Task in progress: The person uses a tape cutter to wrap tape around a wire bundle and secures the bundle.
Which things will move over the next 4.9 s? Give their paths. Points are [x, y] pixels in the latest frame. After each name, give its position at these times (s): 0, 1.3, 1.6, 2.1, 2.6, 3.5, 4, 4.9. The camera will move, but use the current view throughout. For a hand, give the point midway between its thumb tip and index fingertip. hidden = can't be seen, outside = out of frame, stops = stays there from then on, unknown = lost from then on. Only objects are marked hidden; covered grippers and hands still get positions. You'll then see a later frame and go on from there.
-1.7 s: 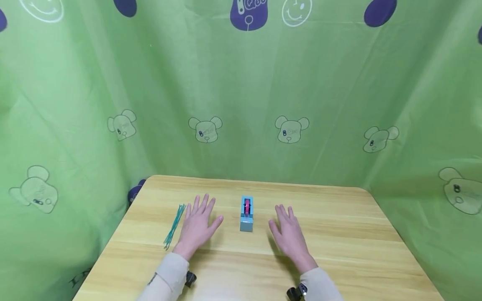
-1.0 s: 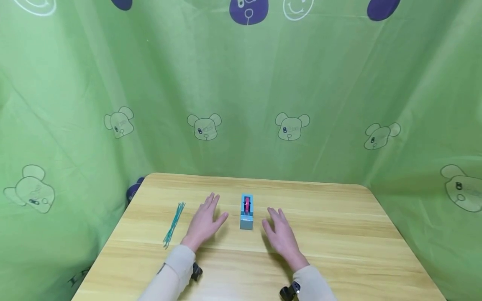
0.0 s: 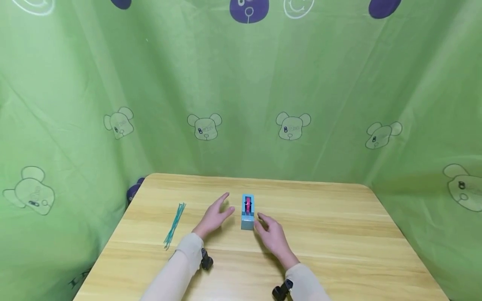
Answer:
left hand: [243, 198] [254, 196] stops

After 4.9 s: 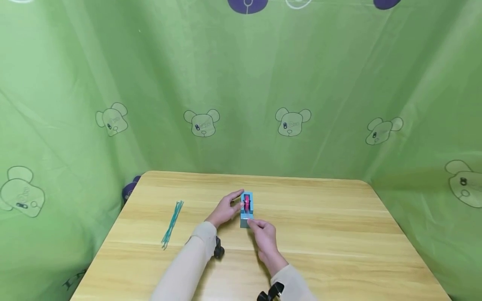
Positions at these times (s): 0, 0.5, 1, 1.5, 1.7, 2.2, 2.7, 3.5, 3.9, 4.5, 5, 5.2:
strip of clear tape: [248, 217] [248, 219] [247, 222] [247, 224] [248, 224] [248, 228] [247, 231] stops
left hand: [255, 195] [256, 195] [255, 195] [255, 195] [255, 195] [255, 195] [255, 194] [253, 195] [250, 196] [247, 198] [242, 200] [240, 200]
right hand: [260, 220] [259, 224] [259, 229] [259, 233] [259, 234] [260, 238] [259, 244] stops

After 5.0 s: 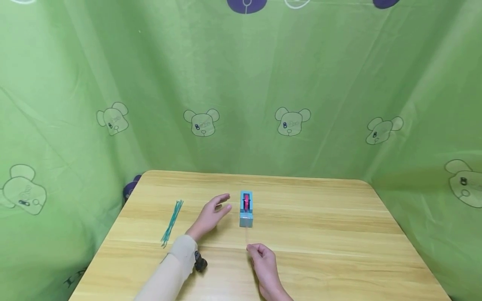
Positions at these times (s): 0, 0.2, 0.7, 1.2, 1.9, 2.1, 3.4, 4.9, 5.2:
left hand: [242, 199] [239, 199] [234, 200] [225, 201] [213, 202] [209, 202] [188, 205] [184, 214] [184, 214]

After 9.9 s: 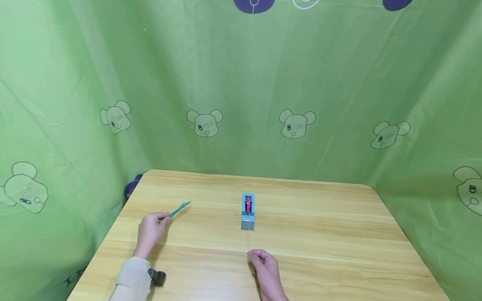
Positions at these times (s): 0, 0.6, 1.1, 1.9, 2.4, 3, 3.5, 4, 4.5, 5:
bundle of green wires: [169, 217] [173, 217] [176, 219] [183, 220] [188, 223] [195, 229] [201, 233] [206, 235] [209, 236] [214, 237]
left hand: [183, 215] [186, 216] [189, 217] [195, 219] [201, 223] [208, 229] [214, 232] [219, 234] [223, 234] [227, 235]

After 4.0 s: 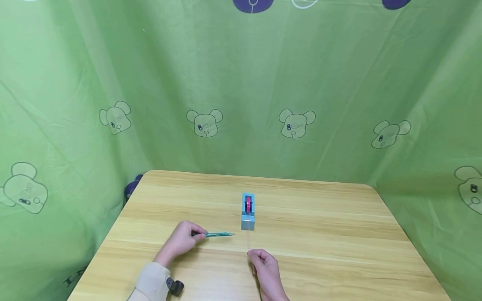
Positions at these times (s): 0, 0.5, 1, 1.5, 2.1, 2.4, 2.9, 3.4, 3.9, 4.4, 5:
bundle of green wires: [206, 235] [209, 236] [214, 237] [218, 238] [224, 238] [227, 239] [230, 239] [235, 241] [238, 241] [241, 243] [244, 245]
left hand: [219, 234] [223, 235] [227, 236] [231, 236] [236, 237] [239, 237] [242, 238] [247, 240] [250, 241] [252, 242] [255, 244]

